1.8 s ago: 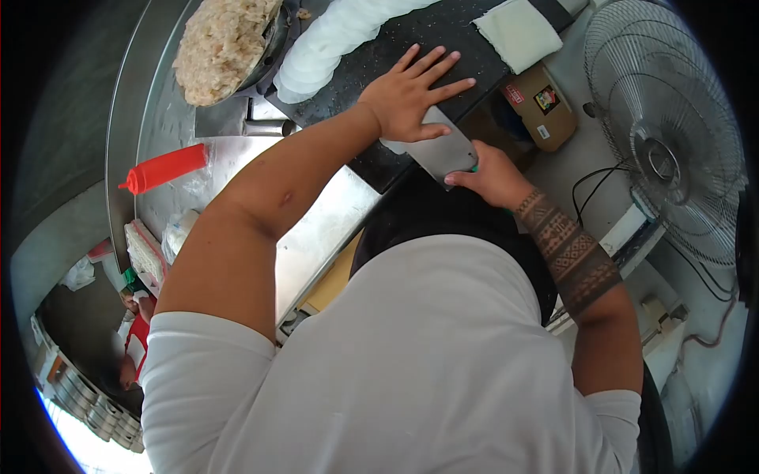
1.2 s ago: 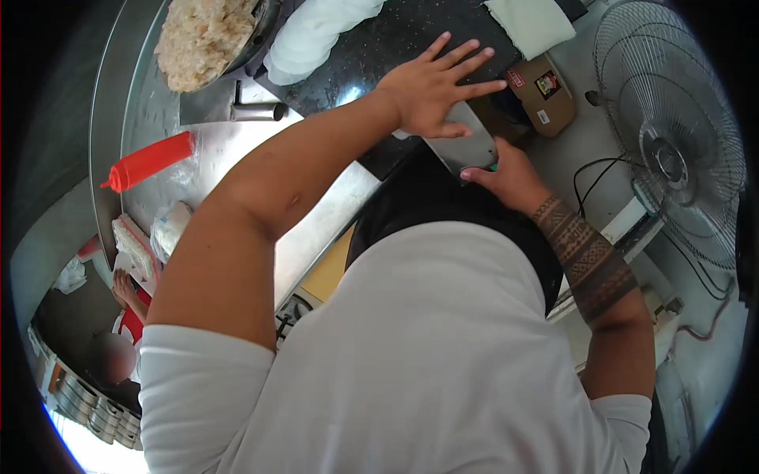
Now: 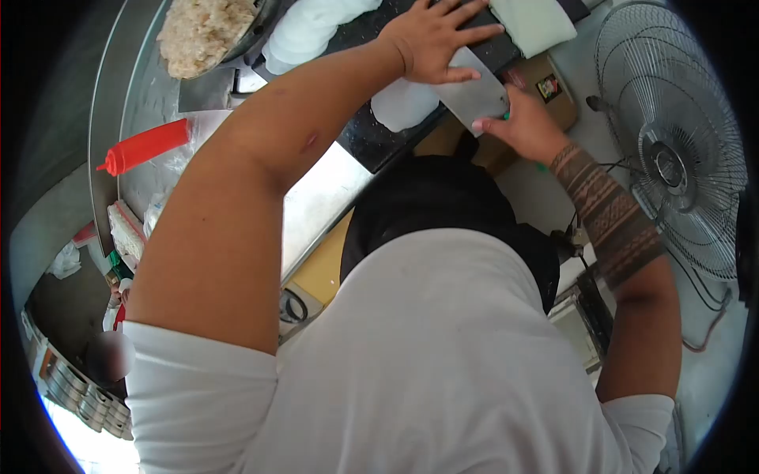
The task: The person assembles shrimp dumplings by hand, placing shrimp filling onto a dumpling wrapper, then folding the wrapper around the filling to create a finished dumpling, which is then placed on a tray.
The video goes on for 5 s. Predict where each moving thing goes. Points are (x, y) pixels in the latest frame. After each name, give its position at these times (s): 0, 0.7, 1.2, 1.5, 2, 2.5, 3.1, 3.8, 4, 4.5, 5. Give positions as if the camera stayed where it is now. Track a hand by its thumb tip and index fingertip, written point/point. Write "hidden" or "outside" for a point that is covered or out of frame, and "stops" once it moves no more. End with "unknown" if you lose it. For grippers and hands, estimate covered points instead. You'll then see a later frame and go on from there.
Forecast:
cleaver with green handle: (471, 92) (467, 79) (472, 67) (479, 95) (495, 82) (392, 143) (389, 79) (368, 68) (374, 42) stops
white dumpling wrapper: (404, 102) (404, 102) (404, 102) (404, 102) (407, 130) (346, 198) (162, 285) (219, 224) (152, 245) (113, 268) (102, 244)
left hand: (473, 69)/(503, 23) (467, 54)/(489, 0) (469, 27)/outside (419, 34)/(415, 30) (399, 78)/(388, 65) (319, 146)/(305, 131) (158, 267)/(140, 258) (270, 180)/(283, 168) (258, 166)/(267, 155) (248, 164)/(254, 165) (246, 159)/(242, 160)
right hand: (477, 116)/(496, 97) (477, 111)/(494, 84) (488, 91)/(505, 74) (504, 133)/(519, 115) (517, 123)/(525, 107) (427, 173)/(445, 155) (464, 77)/(437, 45) (430, 62)/(405, 33) (292, 157)/(272, 131) (247, 155)/(243, 144) (226, 131)/(229, 122)

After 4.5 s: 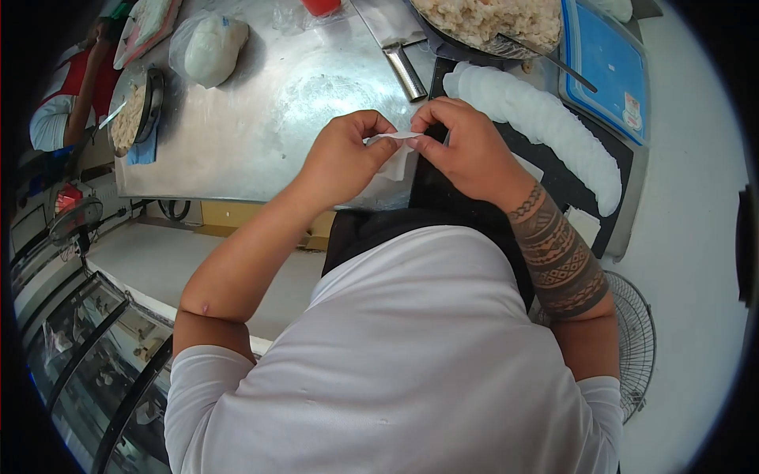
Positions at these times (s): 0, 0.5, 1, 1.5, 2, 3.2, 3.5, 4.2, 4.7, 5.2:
white dumpling wrapper: (396, 149) (414, 137) (412, 135) (420, 144) (431, 149) (419, 143) (396, 137) (414, 145) (449, 114) (361, 3)
narrow metal filling spatula: (555, 62) (555, 62) (555, 62) (555, 62) (555, 62) (555, 62) (555, 62) (555, 62) (555, 62) (534, 50)
left hand: (394, 136)/(390, 139) (412, 144)/(403, 136) (445, 153)/(431, 125) (446, 156)/(435, 118) (450, 150)/(443, 118) (403, 142)/(400, 116) (387, 142)/(387, 112) (370, 92)/(437, 109) (443, 99)/(444, 87) outside
right hand: (415, 143)/(422, 131) (448, 125)/(446, 116) (446, 142)/(441, 139) (457, 141)/(449, 143) (465, 148)/(444, 155) (463, 137)/(457, 120) (471, 116)/(421, 119) (418, 114)/(421, 123) (467, 104)/(470, 109) (558, 67)/(552, 58)

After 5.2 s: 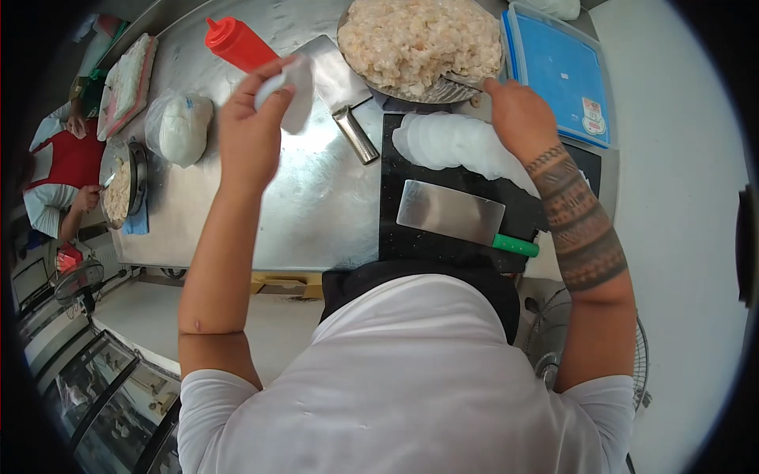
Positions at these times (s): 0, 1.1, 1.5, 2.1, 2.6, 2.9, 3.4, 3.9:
white dumpling wrapper: (291, 94) (349, 131) (394, 118) (382, 126) (374, 130) (378, 117) (383, 127) (358, 125)
narrow metal filling spatula: (477, 84) (468, 86) (460, 94) (444, 122) (446, 103) (441, 99) (450, 114) (490, 95)
left hand: (287, 89)/(292, 64) (340, 108)/(355, 113) (379, 91)/(395, 91) (358, 94)/(393, 100) (349, 101)/(385, 106) (353, 92)/(379, 93) (351, 95)/(392, 98) (329, 91)/(364, 93)
right hand: (499, 100)/(493, 91) (494, 93)/(474, 80) (485, 100)/(466, 88) (500, 143)/(465, 117) (496, 123)/(464, 105) (482, 114)/(456, 94) (509, 140)/(473, 115) (528, 113)/(508, 98)

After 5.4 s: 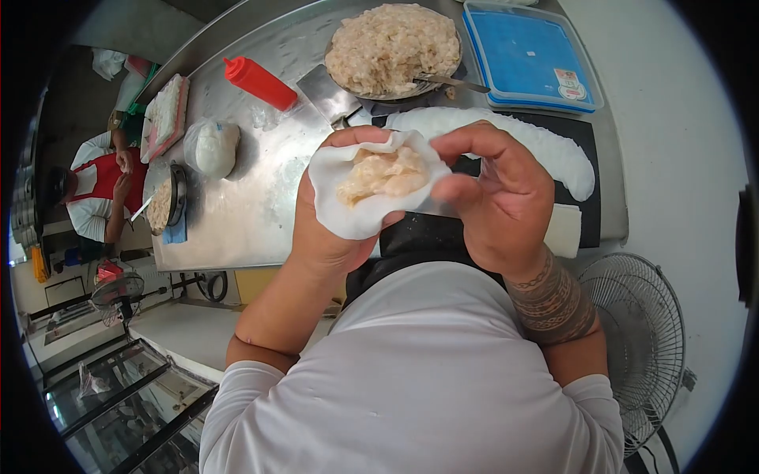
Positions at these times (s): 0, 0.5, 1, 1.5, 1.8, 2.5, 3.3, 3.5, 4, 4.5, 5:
white dumpling wrapper: (375, 181) (385, 189) (383, 192) (404, 180) (405, 171) (384, 163) (425, 164) (454, 161) (513, 157) (513, 150) (501, 142)
left hand: (389, 216)/(372, 123) (435, 216)/(403, 135) (400, 224)/(382, 162) (417, 208)/(402, 160) (418, 187)/(407, 139) (378, 182)/(373, 140) (409, 159)/(411, 135) (443, 148)/(442, 131) (493, 144)/(521, 150) (511, 175)/(511, 119) (502, 156)/(501, 100)
right hand: (434, 174)/(449, 152) (441, 183)/(446, 166) (428, 186)/(435, 175) (437, 184)/(440, 171) (436, 170)/(443, 164) (398, 156)/(402, 147) (440, 145)/(441, 137) (470, 147)/(470, 141) (529, 157)/(535, 149) (541, 164)/(534, 179) (540, 156)/(544, 125)

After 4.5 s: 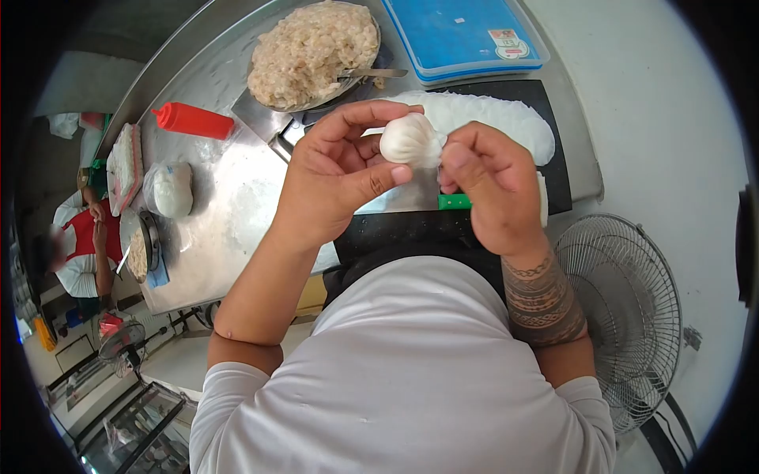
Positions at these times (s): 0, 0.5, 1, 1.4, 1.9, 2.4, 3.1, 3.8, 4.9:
white dumpling wrapper: (410, 141) (403, 135) (433, 22) outside (540, 44) (533, 55) stops
narrow metal filling spatula: (374, 72) (374, 72) (374, 72) (374, 72) (374, 72) (374, 72) (374, 72) (374, 72) (342, 74)
white dumpling wrapper: (541, 147) (541, 147) (541, 147) (541, 147) (541, 147) (541, 147) (541, 147) (530, 136) (302, 163)
left hand: (406, 173)/(399, 107) (400, 150)/(396, 85) (378, 170)/(372, 148) (376, 176)/(375, 157) (380, 179)/(383, 168) (379, 179)/(382, 168) (381, 181)/(384, 171) (381, 183)/(384, 176) (288, 167)/(284, 146)
right hand: (444, 150)/(444, 168) (445, 139)/(443, 101) (432, 23)/(434, 11) outside (543, 45)/(540, 34) (539, 54)/(533, 47) (552, 92)/(552, 94) (521, 126)/(533, 134) (354, 76)/(357, 75)

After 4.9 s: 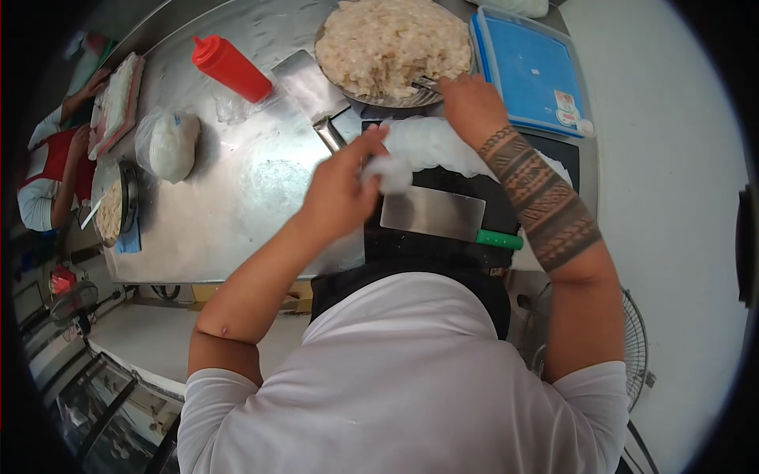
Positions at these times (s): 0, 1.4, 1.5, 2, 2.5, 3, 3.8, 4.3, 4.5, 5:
narrow metal filling spatula: (434, 85) (437, 135) (437, 128) (433, 127) (432, 104) (438, 94) (418, 99) (424, 119) (430, 131) (445, 146)
white dumpling wrapper: (390, 173) (374, 130) (368, 130) (368, 127) (361, 126) (364, 132) (369, 125) (363, 135) (361, 134) (365, 139)
left hand: (376, 174)/(383, 150) (346, 108)/(371, 106) (339, 109)/(368, 108) (330, 104)/(367, 99) (334, 106)/(355, 105) (340, 110)/(361, 110) (346, 103)/(366, 102) (336, 108)/(366, 107) (328, 107)/(366, 105) (325, 103)/(373, 105)
right hand: (452, 95)/(451, 94) (475, 150)/(443, 127) (480, 151)/(444, 125) (484, 140)/(443, 117) (461, 107)/(439, 99) (455, 99)/(433, 88) (449, 108)/(425, 98) (472, 136)/(432, 116) (474, 146)/(434, 125) (493, 168)/(457, 146)

